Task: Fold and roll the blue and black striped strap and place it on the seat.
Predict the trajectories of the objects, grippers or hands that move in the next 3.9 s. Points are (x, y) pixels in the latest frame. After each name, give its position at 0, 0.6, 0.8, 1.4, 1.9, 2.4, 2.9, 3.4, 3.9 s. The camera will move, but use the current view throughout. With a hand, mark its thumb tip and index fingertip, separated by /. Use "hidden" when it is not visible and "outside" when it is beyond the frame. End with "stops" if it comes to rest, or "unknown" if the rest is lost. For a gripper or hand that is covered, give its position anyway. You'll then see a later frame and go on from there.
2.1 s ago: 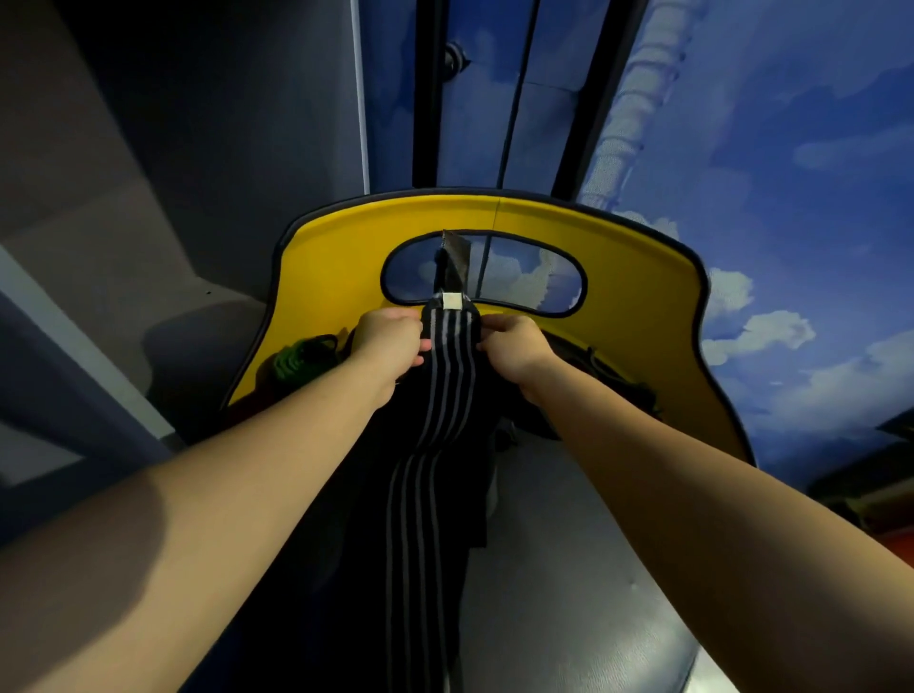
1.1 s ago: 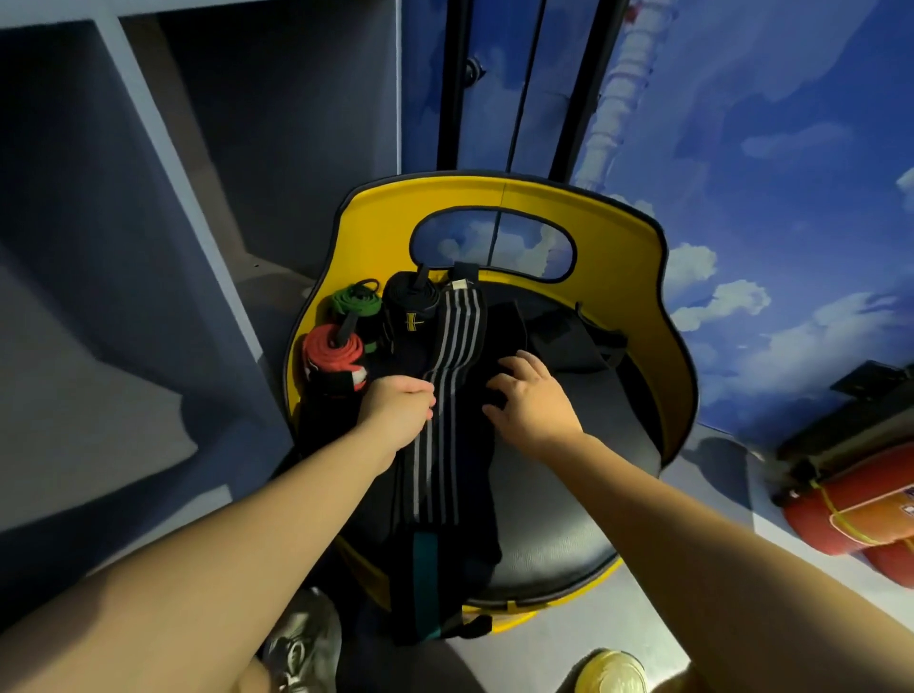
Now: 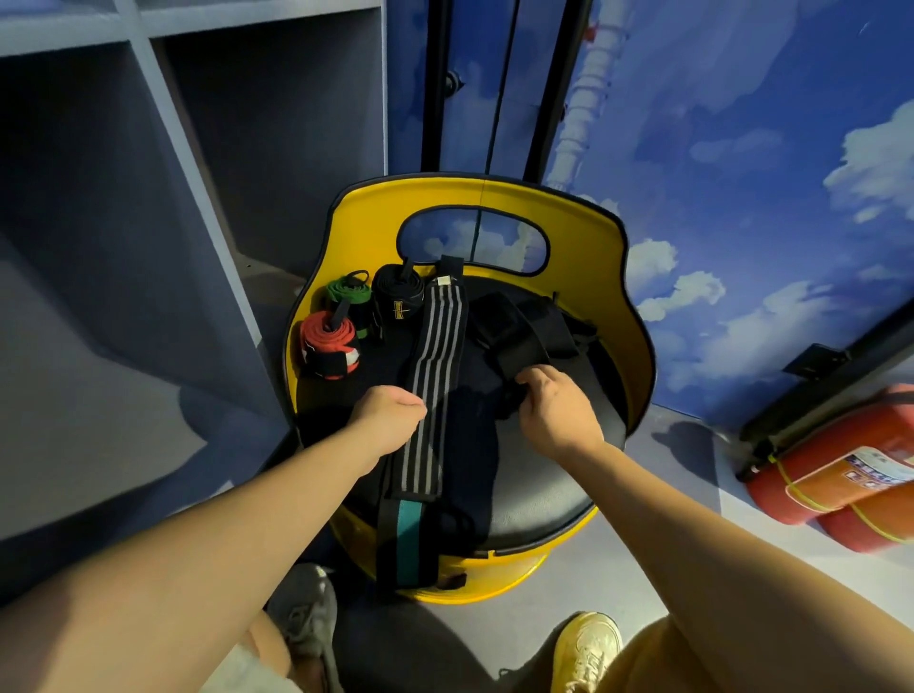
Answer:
blue and black striped strap: (428, 421) (424, 428) (427, 430) (431, 427) (433, 426) (436, 399) stops
left hand: (419, 410)/(427, 404) (388, 488)/(376, 476) (401, 493)/(391, 489) (404, 491)/(401, 499) (400, 494)/(396, 497) (397, 495)/(397, 510) (390, 491)/(390, 485) (412, 488)/(400, 475) (421, 505)/(416, 487)
right hand: (532, 395)/(521, 377) (464, 512)/(457, 480) (459, 515)/(444, 482) (461, 531)/(447, 487) (451, 514)/(446, 499) (438, 472)/(462, 494) (434, 472)/(469, 474) (436, 500)/(448, 484) (448, 495)/(453, 483)

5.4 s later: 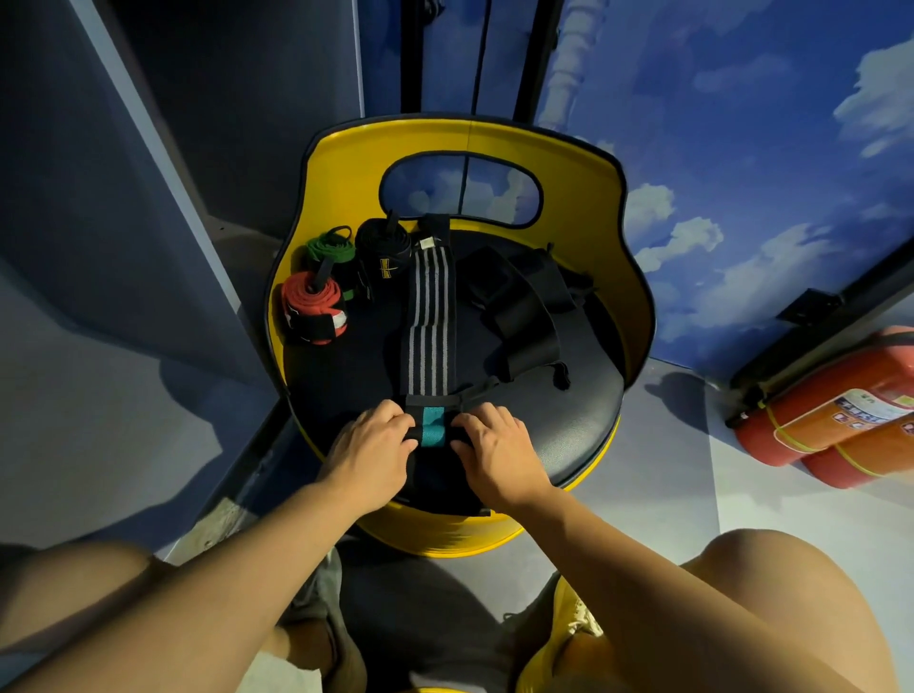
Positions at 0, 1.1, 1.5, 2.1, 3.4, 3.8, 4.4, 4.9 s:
left hand: (415, 433)/(413, 413) (405, 404)/(399, 389) (413, 401)/(406, 392) (417, 405)/(414, 413) (417, 425)/(408, 404) (413, 376)/(406, 379) (416, 418)/(406, 399) (413, 388)/(405, 385)
right hand: (455, 439)/(455, 418) (453, 396)/(457, 401) (453, 410)/(455, 383) (462, 400)/(473, 407) (464, 425)/(474, 400) (460, 379)/(472, 389) (469, 412)/(477, 389) (459, 383)/(468, 384)

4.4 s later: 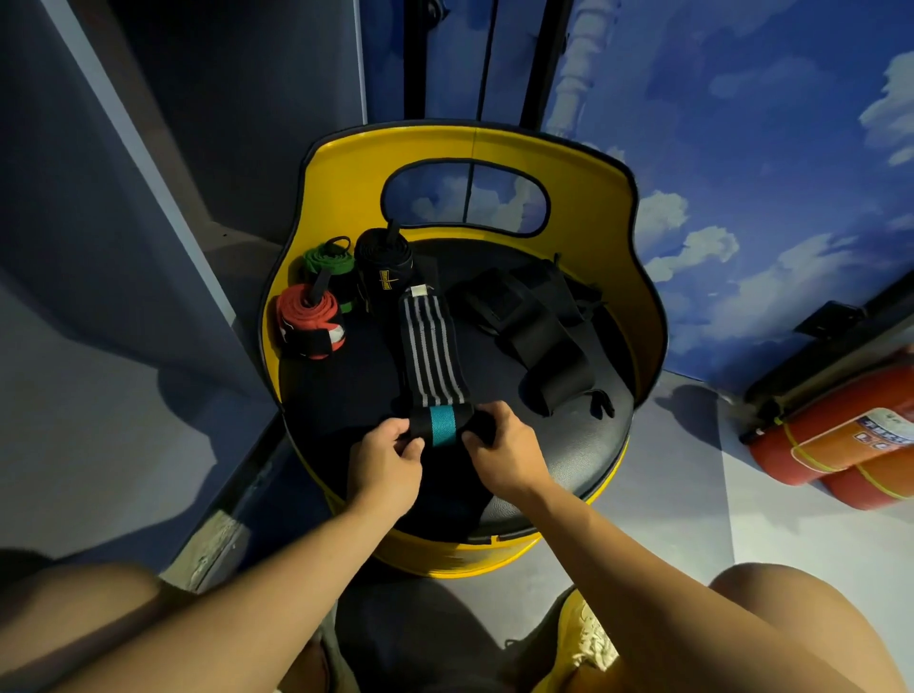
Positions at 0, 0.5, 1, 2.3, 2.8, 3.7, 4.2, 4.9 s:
blue and black striped strap: (436, 379) (433, 369) (432, 375) (437, 391) (438, 389) (434, 391) stops
left hand: (414, 439)/(404, 418) (411, 407)/(403, 403) (410, 427)/(403, 404) (424, 420)/(415, 418) (427, 418)/(410, 412) (419, 427)/(396, 413) (421, 423)/(400, 413) (426, 425)/(405, 405)
right hand: (470, 433)/(478, 408) (459, 402)/(469, 402) (456, 417)/(466, 408) (460, 409)/(468, 417) (460, 405)/(460, 409) (466, 354)/(467, 355) (480, 379)/(472, 363) (460, 450)/(472, 424)

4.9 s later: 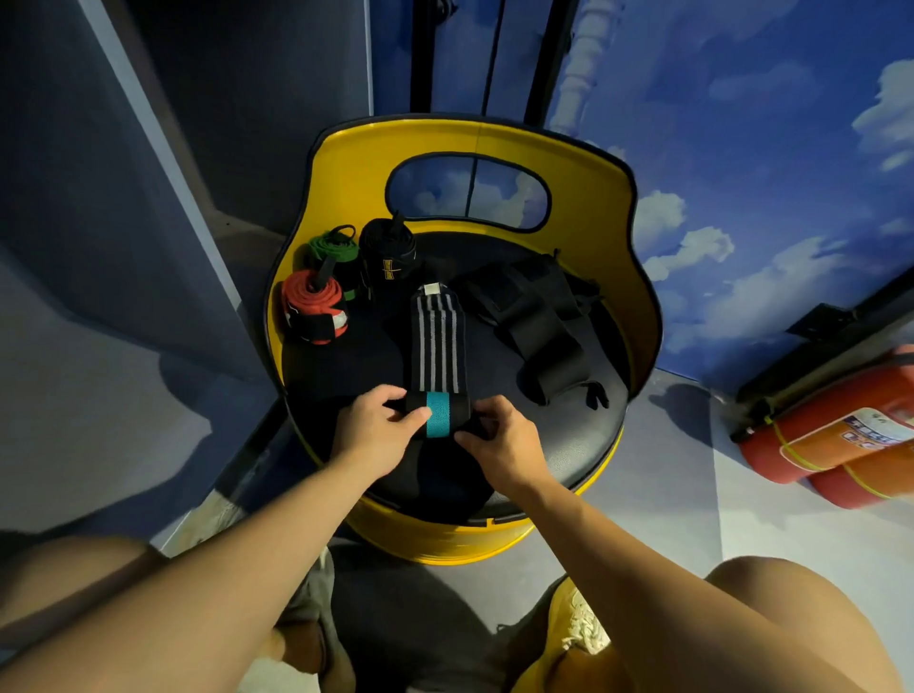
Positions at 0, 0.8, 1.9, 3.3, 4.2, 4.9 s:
blue and black striped strap: (438, 383) (441, 355) (445, 352) (444, 372) (447, 369) (447, 390)
left hand: (427, 409)/(406, 390) (418, 370)/(406, 368) (424, 356)/(414, 358) (433, 414)/(418, 383) (428, 352)/(427, 382) (439, 360)/(424, 382)
right hand: (459, 435)/(471, 410) (460, 376)/(473, 373) (464, 363)/(478, 368) (463, 411)/(469, 376) (471, 356)/(473, 375) (456, 363)/(466, 388)

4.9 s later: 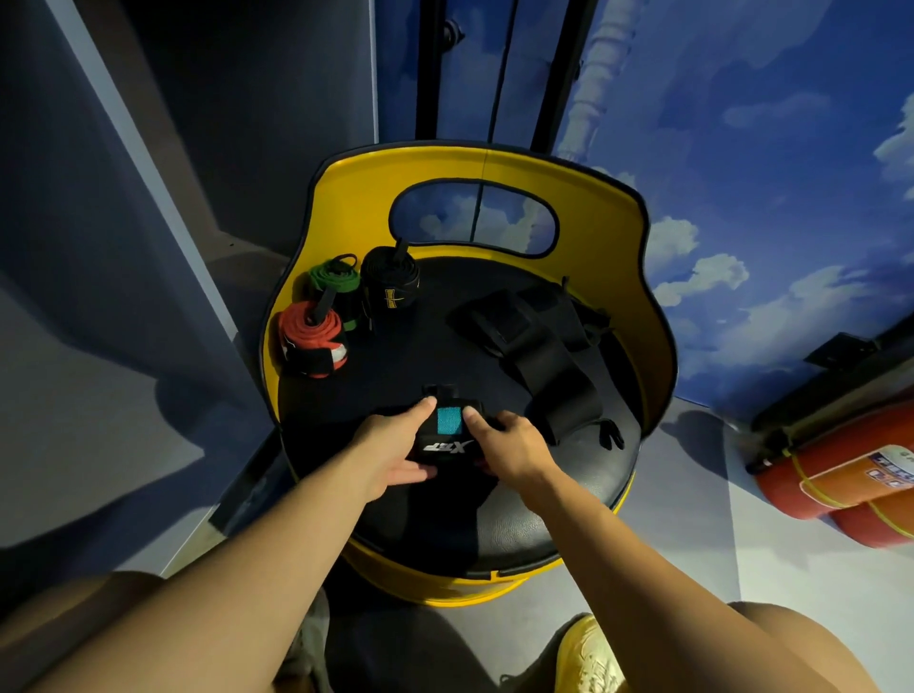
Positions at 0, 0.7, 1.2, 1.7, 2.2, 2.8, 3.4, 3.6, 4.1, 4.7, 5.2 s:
blue and black striped strap: (450, 430) (473, 365) (482, 334) (489, 331) (497, 331) (489, 328) (472, 312) (463, 298) (477, 289) (482, 300) (497, 341)
left hand: (442, 399)/(425, 420) (455, 365)/(459, 356) (468, 352)/(462, 311) (495, 364)/(474, 305) (497, 356)/(474, 310) (477, 348)/(457, 317) (466, 323)/(442, 293) (459, 304)/(427, 275) (464, 298)/(444, 276) (469, 312)/(448, 274) (483, 358)/(479, 312)
right hand: (459, 403)/(469, 426) (502, 372)/(482, 345) (509, 338)/(503, 304) (508, 290)/(524, 288) (516, 299)/(512, 305) (521, 281)/(520, 298) (508, 297)/(512, 287) (491, 309)/(513, 301) (484, 303)/(510, 327) (560, 303)/(549, 288) (534, 269)/(529, 266)

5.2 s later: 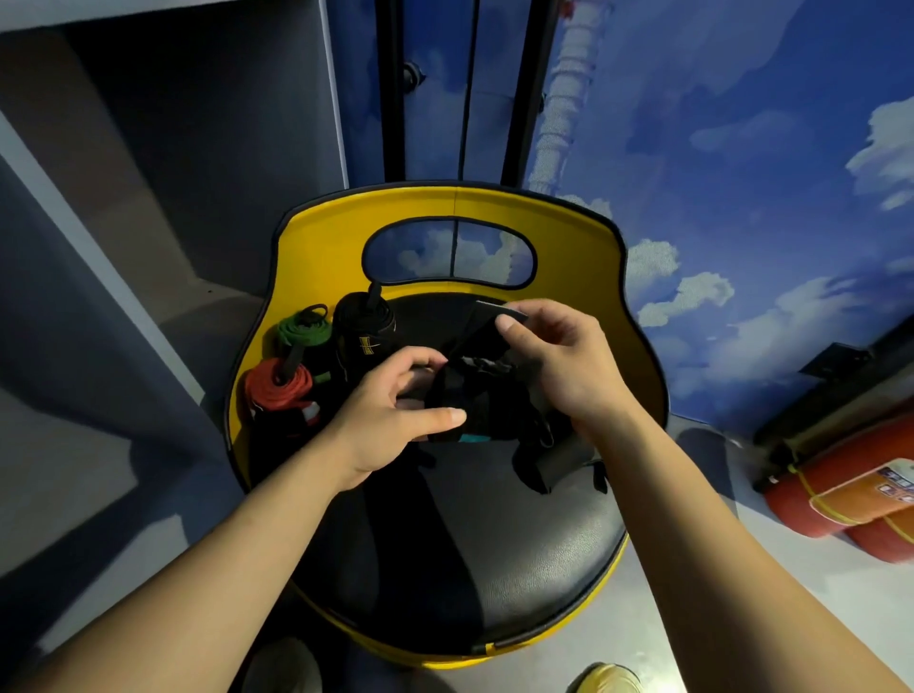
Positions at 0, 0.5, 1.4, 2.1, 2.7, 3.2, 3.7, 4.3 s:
blue and black striped strap: (471, 397) (462, 380) (465, 362) (461, 347) (461, 352) (457, 347) (461, 341) (452, 391)
left hand: (458, 417)/(450, 367) (450, 387)/(442, 353) (451, 375)/(431, 327) (448, 361)/(430, 313) (450, 359)/(435, 305) (440, 357)/(423, 311) (450, 370)/(418, 333) (432, 426)/(421, 374)
right hand: (504, 320)/(499, 316) (489, 346)/(481, 335) (477, 352)/(491, 323) (475, 357)/(480, 310) (476, 364)/(484, 307) (472, 352)/(498, 309) (470, 359)/(479, 338) (458, 431)/(469, 372)

